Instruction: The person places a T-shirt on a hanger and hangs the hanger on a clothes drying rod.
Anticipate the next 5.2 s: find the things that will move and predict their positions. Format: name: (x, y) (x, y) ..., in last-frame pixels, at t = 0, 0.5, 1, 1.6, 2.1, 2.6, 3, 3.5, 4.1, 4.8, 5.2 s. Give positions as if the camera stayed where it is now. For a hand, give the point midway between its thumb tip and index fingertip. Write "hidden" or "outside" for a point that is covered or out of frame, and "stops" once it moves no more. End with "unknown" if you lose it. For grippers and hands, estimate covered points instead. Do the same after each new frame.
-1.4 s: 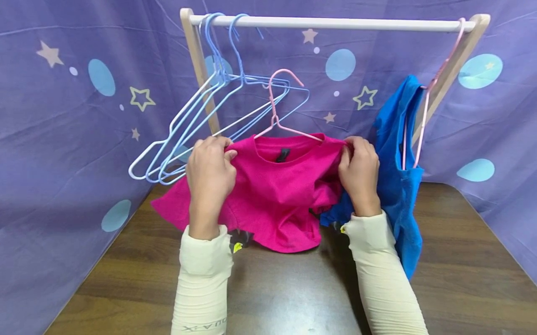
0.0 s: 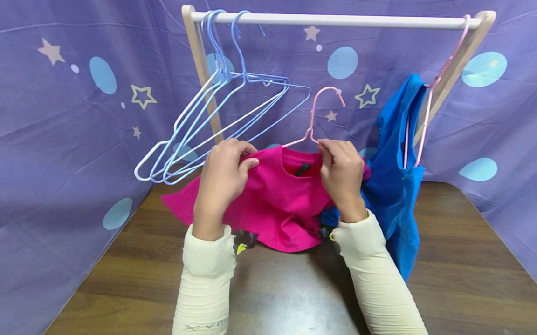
pink wire hanger: (309, 140) (315, 140) (321, 138) (311, 141) (301, 142) (296, 143) (282, 138) (270, 133) (266, 133) (272, 135) (280, 138)
left hand: (251, 157) (242, 158) (236, 160) (253, 154) (264, 153) (261, 154) (248, 150) (237, 147) (232, 148) (238, 148) (246, 150)
right hand: (313, 141) (319, 139) (324, 138) (316, 140) (306, 143) (301, 144) (317, 140) (325, 140) (336, 139) (332, 141) (327, 139)

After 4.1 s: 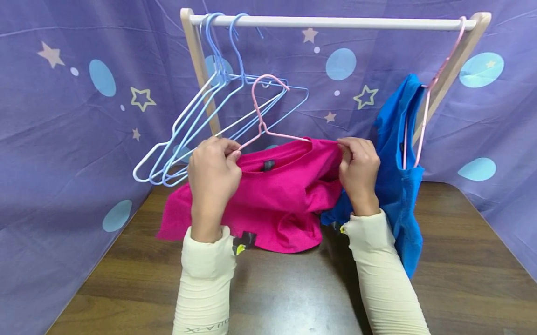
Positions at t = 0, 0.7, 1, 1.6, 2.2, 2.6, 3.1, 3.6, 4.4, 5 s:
magenta T-shirt: (273, 196) (273, 198) (275, 200) (280, 201) (281, 204) (283, 206) (281, 205) (279, 205) (281, 204) (283, 193)
pink wire hanger: (264, 134) (271, 136) (279, 139) (286, 140) (297, 143) (301, 145) (301, 148) (302, 149) (304, 147) (306, 129)
left hand: (231, 149) (237, 150) (245, 151) (254, 153) (263, 155) (267, 159) (268, 160) (261, 152) (193, 124) (188, 127)
right hand: (335, 140) (331, 141) (325, 140) (303, 145) (287, 149) (290, 146) (296, 145) (298, 146) (299, 145) (301, 126)

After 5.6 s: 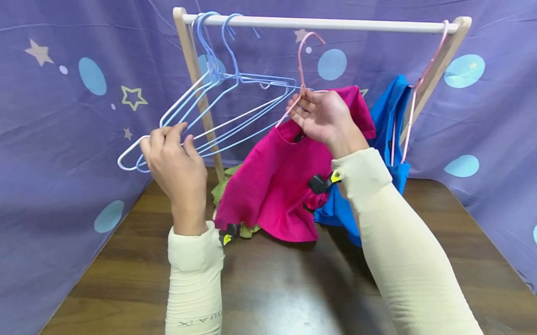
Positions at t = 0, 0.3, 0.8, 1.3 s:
magenta T-shirt: (281, 177) (288, 173) (300, 168) hidden
pink wire hanger: (303, 93) (305, 91) (314, 80) hidden
right hand: (298, 93) (299, 89) (309, 76) unknown

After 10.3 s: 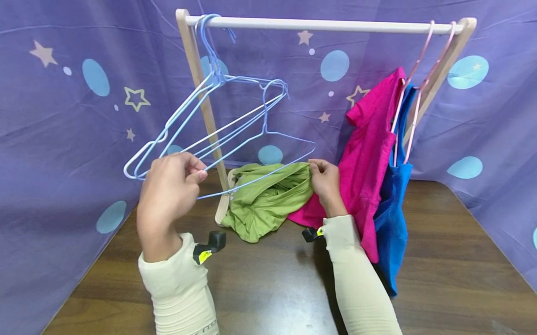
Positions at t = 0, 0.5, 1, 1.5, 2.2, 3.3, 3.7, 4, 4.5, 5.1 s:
blue wire hanger: (260, 150) (259, 158) (258, 165) (262, 164) (277, 155) (284, 145) (290, 144) (294, 144) stops
green T-shirt: (264, 198) (267, 199) (268, 198) (269, 196) (274, 194) stops
left hand: (199, 171) (193, 179) (189, 182) (196, 179) (207, 174) (217, 170) (226, 167) (233, 168) (241, 169) (239, 168)
right hand: (304, 163) (311, 166) (318, 167) (324, 167) (326, 156) (319, 135) (322, 131) (320, 131) (318, 130) (307, 135)

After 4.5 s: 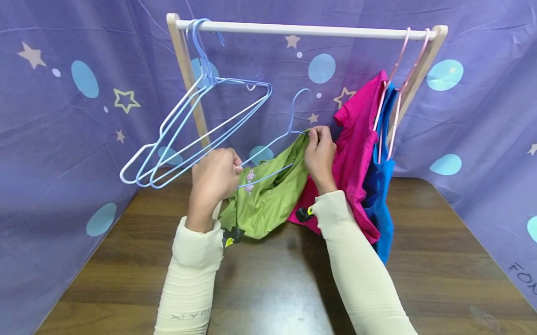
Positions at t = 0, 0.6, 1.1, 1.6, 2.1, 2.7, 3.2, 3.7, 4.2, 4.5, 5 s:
blue wire hanger: (288, 145) (285, 147) (283, 149) (288, 150) (291, 147) (290, 146) (291, 145) (292, 145) (295, 144) (297, 143) (304, 140)
left hand: (233, 169) (230, 167) (225, 168) (231, 168) (231, 166) (257, 163) (277, 183) (274, 198) (278, 210) (269, 204) (249, 181)
right hand: (307, 130) (296, 135) (293, 138) (286, 138) (286, 134) (288, 132) (289, 131) (290, 131) (292, 131) (295, 130) (302, 128)

